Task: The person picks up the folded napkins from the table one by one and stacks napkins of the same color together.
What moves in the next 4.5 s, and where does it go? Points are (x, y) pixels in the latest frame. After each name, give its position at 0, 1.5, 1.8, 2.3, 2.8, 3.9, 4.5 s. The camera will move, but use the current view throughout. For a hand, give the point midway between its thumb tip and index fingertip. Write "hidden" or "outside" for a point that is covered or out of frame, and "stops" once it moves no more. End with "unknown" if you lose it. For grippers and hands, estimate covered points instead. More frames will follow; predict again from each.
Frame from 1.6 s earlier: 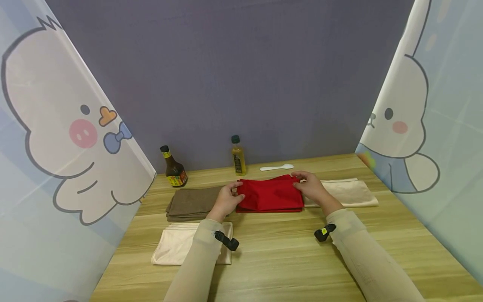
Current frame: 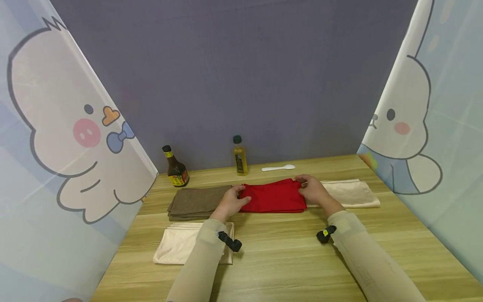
left hand: (247, 194) (242, 184) (235, 187) (213, 194) (185, 201) (167, 217) (170, 229)
right hand: (299, 186) (294, 182) (280, 186) (260, 194) (247, 200) (234, 217) (233, 221)

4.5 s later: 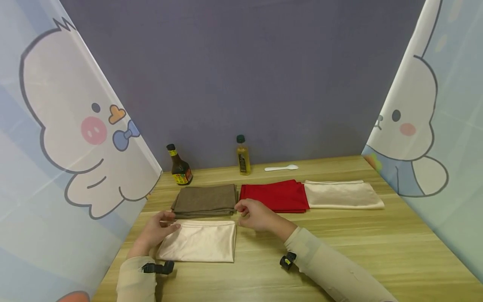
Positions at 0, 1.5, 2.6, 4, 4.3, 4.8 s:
folded cream napkin: (199, 241) (211, 246) (213, 240) (220, 221) (223, 217) (229, 209)
left hand: (172, 226) (188, 236) (187, 230) (184, 214) (186, 210) (191, 202)
right hand: (235, 220) (241, 241) (245, 233) (249, 210) (252, 204) (259, 195)

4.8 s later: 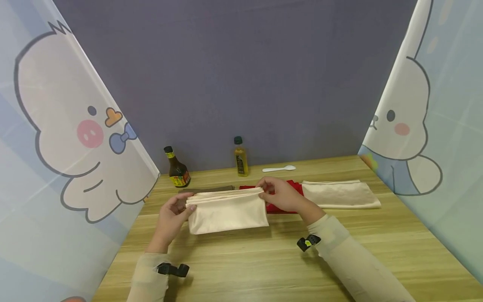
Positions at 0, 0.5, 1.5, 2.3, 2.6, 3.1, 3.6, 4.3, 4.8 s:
folded cream napkin: (227, 211) (238, 200) (264, 189) (278, 185) (284, 186) (293, 189) (301, 193) (311, 193) (317, 197)
left hand: (190, 204) (200, 191) (227, 186) (243, 185) (249, 185) (259, 188) (267, 189) (278, 190) (286, 195)
right hand: (257, 196) (269, 183) (294, 170) (307, 165) (311, 165) (320, 169) (331, 174) (343, 176) (348, 179)

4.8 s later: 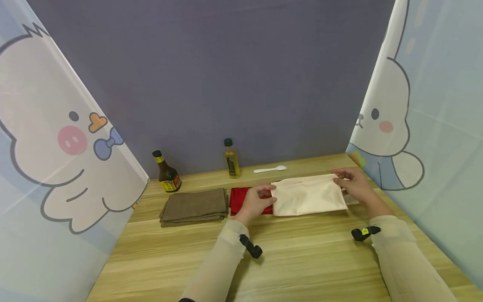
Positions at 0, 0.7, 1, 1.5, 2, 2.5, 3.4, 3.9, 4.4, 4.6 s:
folded cream napkin: (308, 195) (313, 197) (314, 199) (318, 196) (322, 195) (324, 194) (328, 191) stops
left hand: (277, 195) (282, 197) (283, 197) (287, 193) (291, 196) (294, 201) (301, 203) stops
right hand: (337, 177) (340, 180) (339, 183) (345, 180) (351, 180) (356, 179) (359, 182) stops

